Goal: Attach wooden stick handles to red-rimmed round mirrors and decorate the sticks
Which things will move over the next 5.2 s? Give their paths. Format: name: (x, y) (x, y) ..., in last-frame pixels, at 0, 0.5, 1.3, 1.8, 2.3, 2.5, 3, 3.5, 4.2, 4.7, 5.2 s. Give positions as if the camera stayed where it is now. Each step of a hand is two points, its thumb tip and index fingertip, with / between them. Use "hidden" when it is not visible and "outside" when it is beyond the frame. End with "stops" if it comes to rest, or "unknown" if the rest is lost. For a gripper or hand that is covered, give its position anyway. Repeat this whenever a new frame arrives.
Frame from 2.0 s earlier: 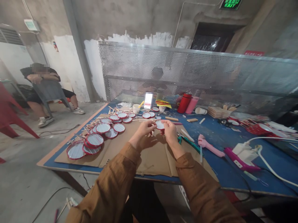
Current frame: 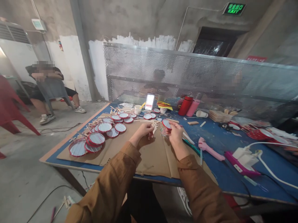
small red-rimmed round mirror: (167, 124) (162, 125) (158, 128) (155, 128) (155, 127) (156, 127) (160, 124) (162, 125) (162, 124) (161, 124) (158, 125)
left hand: (156, 129)/(153, 132) (156, 127)/(155, 128) (154, 123)/(154, 124) (153, 124)/(153, 125) (153, 123)/(153, 125) (153, 123)/(153, 125) (156, 126)/(155, 127) stops
right hand: (169, 123)/(169, 121) (165, 124)/(163, 122) (161, 124)/(162, 124) (157, 124)/(159, 125) (158, 124)/(160, 125) (158, 124)/(160, 125) (162, 123)/(165, 123) (165, 123)/(167, 123) (165, 123)/(167, 123) (163, 122)/(166, 123) (161, 123)/(163, 122)

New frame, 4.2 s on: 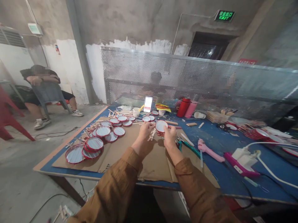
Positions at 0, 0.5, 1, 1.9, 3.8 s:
right hand: (164, 125)/(166, 125) (162, 124)/(165, 125) (160, 125)/(162, 125) (175, 122)/(173, 122) (164, 131)/(162, 132)

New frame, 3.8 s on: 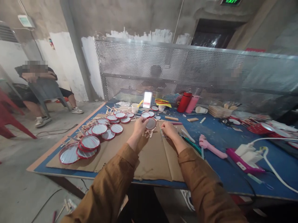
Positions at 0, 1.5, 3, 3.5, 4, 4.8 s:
small red-rimmed round mirror: hidden (154, 129) (153, 130) (149, 124) (147, 121) (149, 124)
right hand: (164, 127)/(162, 129) (152, 119)/(155, 119) (155, 116)/(156, 119) (150, 126)/(151, 128) (147, 124)/(149, 127) (153, 120)/(154, 119)

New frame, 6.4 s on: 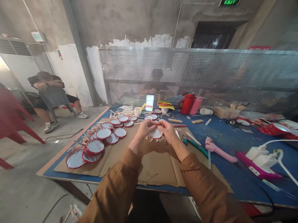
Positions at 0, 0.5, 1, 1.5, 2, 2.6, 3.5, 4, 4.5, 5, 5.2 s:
small red-rimmed round mirror: (156, 133) (156, 133) (156, 132) (157, 130) (163, 123) (159, 122) (154, 120) (157, 124) (154, 127) (150, 125) (150, 125)
left hand: (159, 125)/(154, 125) (159, 126)/(154, 125) (157, 127)/(154, 126) (157, 121)/(155, 124) (160, 126)/(156, 123) (156, 124)/(151, 121) (150, 122)/(147, 121) (150, 117)/(151, 122) (154, 123)/(153, 123) (148, 122)/(148, 122) (148, 122)/(146, 121)
right hand: (156, 126)/(157, 125) (157, 127)/(159, 126) (157, 127)/(158, 126) (158, 125)/(159, 124) (167, 120)/(169, 120) (164, 119)/(166, 119) (160, 118)/(161, 118) (160, 119)/(161, 119) (171, 121)/(170, 122) (169, 137)/(171, 138) (168, 136)/(171, 136)

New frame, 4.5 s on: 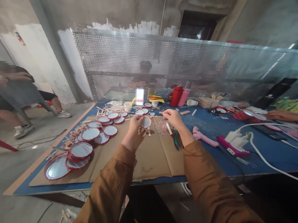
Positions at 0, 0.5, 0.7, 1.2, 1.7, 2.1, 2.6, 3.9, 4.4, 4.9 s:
small red-rimmed round mirror: (146, 122) (142, 120) (141, 120) (144, 123) (147, 125) (149, 128) (150, 129) (150, 130) (145, 124) (140, 120)
left hand: (146, 117)/(145, 118) (139, 117)/(139, 117) (139, 118)/(137, 117) (144, 119)/(145, 118) (149, 119)/(148, 121) (154, 122)/(151, 121) (153, 123)/(152, 123) (152, 124)/(151, 124) (142, 118)/(142, 119) (135, 116)/(135, 116)
right hand: (162, 114)/(161, 115) (160, 130)/(163, 131) (160, 129)/(162, 129) (156, 116)/(158, 118) (154, 117)/(154, 116) (153, 120)/(152, 120) (152, 120)/(153, 121) (153, 114)/(157, 119) (147, 117)/(152, 121) (140, 122)/(143, 126)

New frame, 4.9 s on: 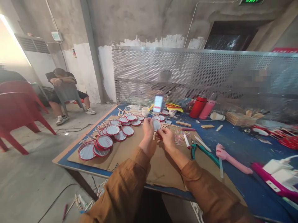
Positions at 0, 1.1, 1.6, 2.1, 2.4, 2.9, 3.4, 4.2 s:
small red-rimmed round mirror: (156, 125) (163, 125) (166, 123) (160, 131) (160, 131) (159, 130) (159, 131) (166, 137)
left hand: (152, 121)/(152, 121) (162, 119)/(160, 119) (165, 120)/(162, 124) (162, 124)/(160, 125) (162, 125)/(160, 126) (160, 123)/(158, 125) (162, 124)/(161, 127) (170, 129)/(169, 129)
right hand: (156, 127)/(159, 132) (164, 124)/(165, 126) (167, 122)/(168, 125) (166, 127)/(165, 128) (188, 133)/(184, 133) (182, 132)/(180, 134) (178, 139)/(180, 141) (174, 127)/(174, 129)

